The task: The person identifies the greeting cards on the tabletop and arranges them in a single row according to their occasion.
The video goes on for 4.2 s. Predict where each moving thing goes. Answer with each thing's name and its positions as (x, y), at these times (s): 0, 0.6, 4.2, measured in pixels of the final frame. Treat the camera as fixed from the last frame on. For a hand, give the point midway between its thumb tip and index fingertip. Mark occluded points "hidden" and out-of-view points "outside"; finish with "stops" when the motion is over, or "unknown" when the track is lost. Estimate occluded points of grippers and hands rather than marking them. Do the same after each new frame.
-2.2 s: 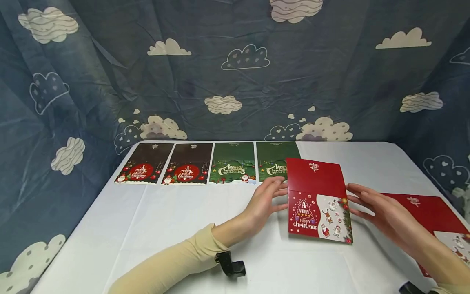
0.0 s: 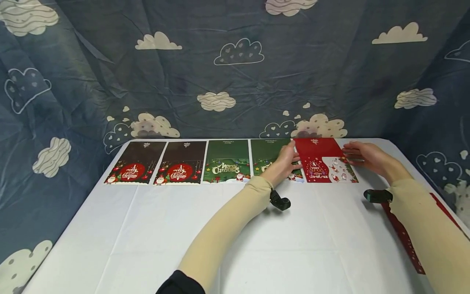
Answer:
red Christmas greeting card: (406, 235) (406, 235) (392, 178)
left hand: (299, 143) (312, 150) (361, 163)
right hand: (351, 143) (369, 145) (434, 166)

